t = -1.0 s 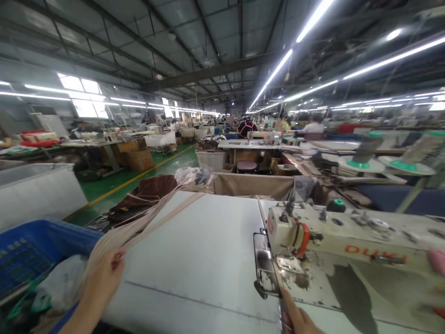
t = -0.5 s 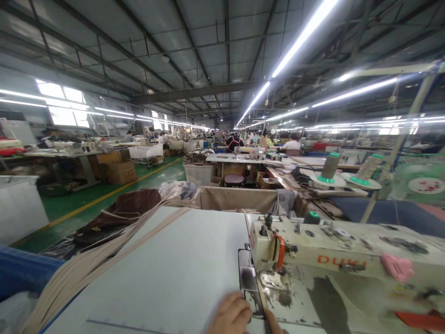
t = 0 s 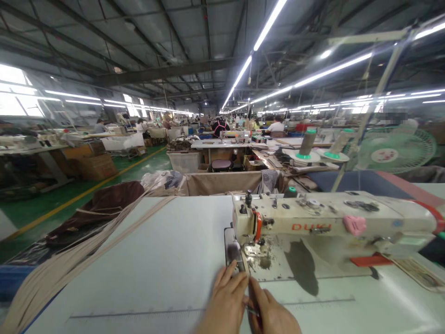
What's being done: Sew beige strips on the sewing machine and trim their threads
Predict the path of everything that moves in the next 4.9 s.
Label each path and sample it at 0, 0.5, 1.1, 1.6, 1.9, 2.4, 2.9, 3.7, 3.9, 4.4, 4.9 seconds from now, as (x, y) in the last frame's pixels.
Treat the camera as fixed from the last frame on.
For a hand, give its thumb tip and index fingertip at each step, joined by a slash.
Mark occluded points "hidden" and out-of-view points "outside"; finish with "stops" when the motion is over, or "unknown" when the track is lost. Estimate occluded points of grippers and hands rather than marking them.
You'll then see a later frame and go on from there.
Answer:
beige fabric strip: (245, 260) (244, 266) (244, 267) (239, 251) (237, 240) (233, 225) (230, 213) (222, 214) (220, 217) (224, 231) (203, 263)
small thread snips: hidden (253, 314) (259, 314) (263, 314) (263, 316) (263, 320) (263, 323) (260, 323) (260, 322) (265, 319) (312, 330)
left hand: (237, 293)/(250, 275) (239, 294)/(248, 275) (243, 293)/(247, 272) (241, 273)/(244, 257) (238, 269)/(242, 254) (232, 247)/(237, 240) (239, 243)/(242, 235) (233, 253)/(235, 254) (234, 258)/(236, 259) (244, 273)/(245, 270) (254, 318)/(252, 293)

